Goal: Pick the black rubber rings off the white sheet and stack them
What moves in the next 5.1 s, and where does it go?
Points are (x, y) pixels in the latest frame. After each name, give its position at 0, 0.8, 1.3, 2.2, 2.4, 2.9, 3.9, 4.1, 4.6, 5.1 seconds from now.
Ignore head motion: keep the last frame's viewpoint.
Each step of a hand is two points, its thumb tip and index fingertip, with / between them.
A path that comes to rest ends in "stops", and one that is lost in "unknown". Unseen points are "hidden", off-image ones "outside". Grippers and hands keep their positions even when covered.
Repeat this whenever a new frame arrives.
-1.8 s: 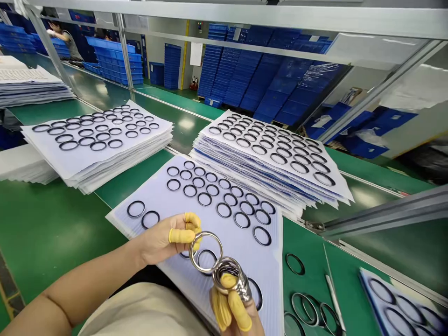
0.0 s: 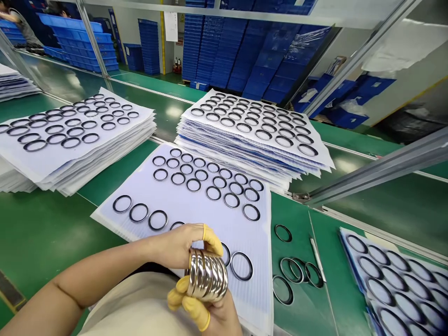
stack of shiny metal rings: (207, 275) (222, 283) (231, 285) (221, 285) (218, 275) (217, 277) (226, 285) (226, 286) (220, 286) (217, 275)
left hand: (210, 262)/(219, 261) (200, 300)/(210, 314) (199, 314)/(215, 319) (220, 285)/(212, 297) (216, 272)/(216, 284) (204, 265)/(212, 281) (187, 318)/(210, 319) (205, 275)/(220, 303) (219, 280)/(207, 291) (203, 262)/(213, 277)
right hand: (188, 300)/(180, 288) (200, 277)/(191, 255) outside/(191, 261) (204, 329)/(215, 241) (199, 308)/(195, 271) (210, 331)/(193, 284) outside/(205, 251) outside/(211, 247) outside/(216, 247) (206, 301)/(198, 296)

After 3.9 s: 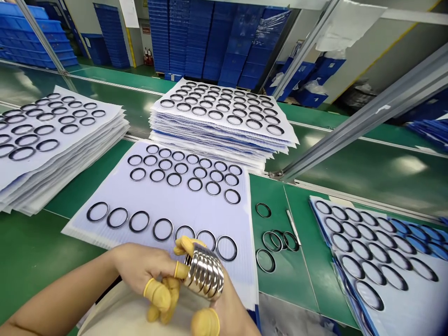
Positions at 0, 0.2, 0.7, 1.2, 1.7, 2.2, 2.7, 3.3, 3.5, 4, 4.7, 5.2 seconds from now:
stack of shiny metal rings: (204, 273) (203, 274) (198, 275) (196, 264) (198, 269) (213, 269) (209, 268) (202, 261) (197, 255) (193, 263) (204, 268) (198, 257)
left hand: (164, 316)/(193, 308) (178, 269)/(202, 291) (196, 270)/(187, 283) (182, 256)/(193, 267) (176, 267)/(175, 278) (178, 296)/(210, 307) (204, 263)/(199, 277) (195, 250)/(202, 263) (200, 254)/(194, 266) (171, 289)/(182, 286) (196, 269)/(201, 287) (191, 252)/(191, 266)
right hand: outside/(183, 244) outside/(189, 238) (182, 333)/(193, 238) (184, 294)/(176, 291) (189, 327)/(176, 277) outside/(189, 237) (199, 297)/(202, 234) (195, 286)/(177, 294) (201, 300)/(175, 270) (191, 311)/(182, 265) (190, 303)/(189, 242) (184, 280)/(186, 281)

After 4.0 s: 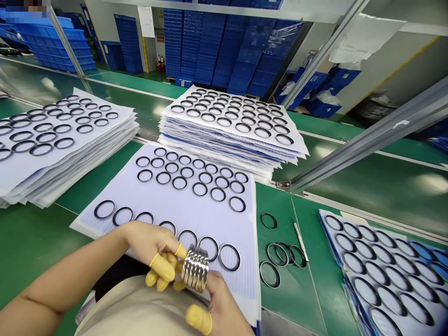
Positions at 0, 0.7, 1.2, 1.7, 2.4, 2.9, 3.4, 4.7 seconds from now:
stack of shiny metal rings: (195, 269) (206, 275) (201, 263) (203, 267) (211, 275) stops
left hand: (172, 292)/(183, 291) (198, 275)/(202, 294) (193, 257)/(193, 271) (186, 264)/(180, 270) (191, 274)/(202, 301) (200, 267)/(203, 279) (192, 266)/(184, 280) (197, 268)/(195, 278)
right hand: (191, 317)/(184, 269) (191, 309)/(192, 247) (185, 285)/(186, 287) (195, 313)/(176, 288) (208, 330)/(195, 243) (195, 302)/(185, 271) outside/(184, 282) (200, 313)/(201, 237)

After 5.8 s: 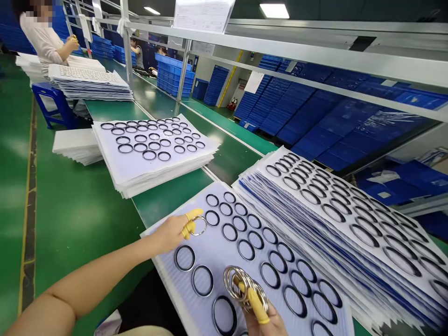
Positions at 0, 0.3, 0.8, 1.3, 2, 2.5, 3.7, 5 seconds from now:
stack of shiny metal rings: (244, 287) (224, 253) (237, 251) (241, 260) hidden hidden hidden hidden
black and silver ring: (197, 225) (198, 215) (193, 215) stops
left hand: (189, 224)/(201, 216) (192, 218)/(196, 221) (199, 237)/(200, 234) (202, 243)/(204, 240) (215, 267)/(218, 262) (230, 275)/(227, 272) outside outside
right hand: (246, 292)/(240, 286) (219, 255)/(216, 250) (245, 245)/(233, 243) (233, 256)/(229, 249) (255, 291)/(254, 283) (273, 326)/(278, 314) outside unknown

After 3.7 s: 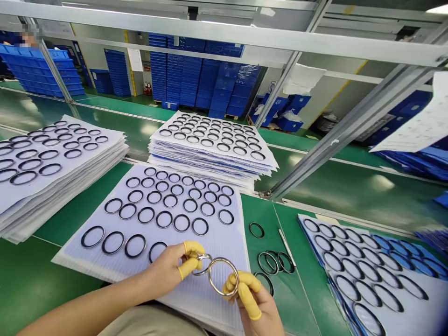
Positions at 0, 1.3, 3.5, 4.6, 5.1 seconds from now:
stack of shiny metal rings: hidden hidden (225, 271) (215, 282) hidden
black and silver ring: (181, 261) (181, 261) (185, 264) (203, 283) hidden
black and silver ring: (201, 264) (198, 305) hidden hidden hidden
black and silver ring: (223, 276) (215, 291) hidden hidden hidden
left hand: (200, 260)/(204, 260) (200, 285)/(193, 296) (176, 265)/(178, 272) (180, 280)/(185, 257) (156, 261)/(158, 267)
right hand: (238, 281)/(231, 284) (237, 292)/(215, 297) (222, 278)/(217, 272) (222, 298)/(212, 286) unknown

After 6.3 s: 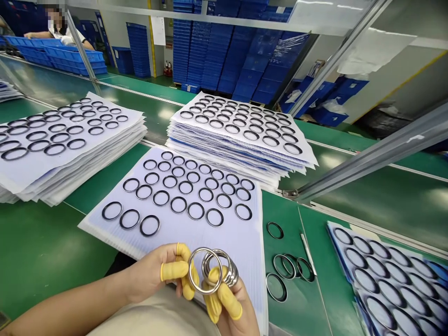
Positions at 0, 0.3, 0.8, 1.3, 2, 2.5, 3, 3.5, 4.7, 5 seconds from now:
stack of shiny metal rings: (221, 269) (221, 271) (213, 265) (211, 266) (207, 268) (208, 269) (198, 265) (188, 268) (194, 270) (196, 270)
black and silver ring: (112, 211) (112, 211) (112, 211) (112, 211) (112, 211) (112, 211) (112, 211) (112, 211) (165, 255) (177, 264)
black and silver ring: (130, 218) (130, 218) (130, 218) (130, 218) (130, 218) (130, 217) (168, 249) (176, 266) hidden hidden
black and silver ring: (150, 225) (150, 225) (150, 224) (172, 244) (193, 271) hidden hidden hidden hidden hidden
left hand: (194, 265)/(188, 273) (194, 263)/(190, 272) (157, 239)/(159, 234) (163, 235)/(161, 236) (177, 251)/(179, 242) (136, 224)/(136, 225) (160, 240)/(162, 248) (174, 251)/(170, 260) (154, 236)/(158, 231) (165, 242)/(169, 237)

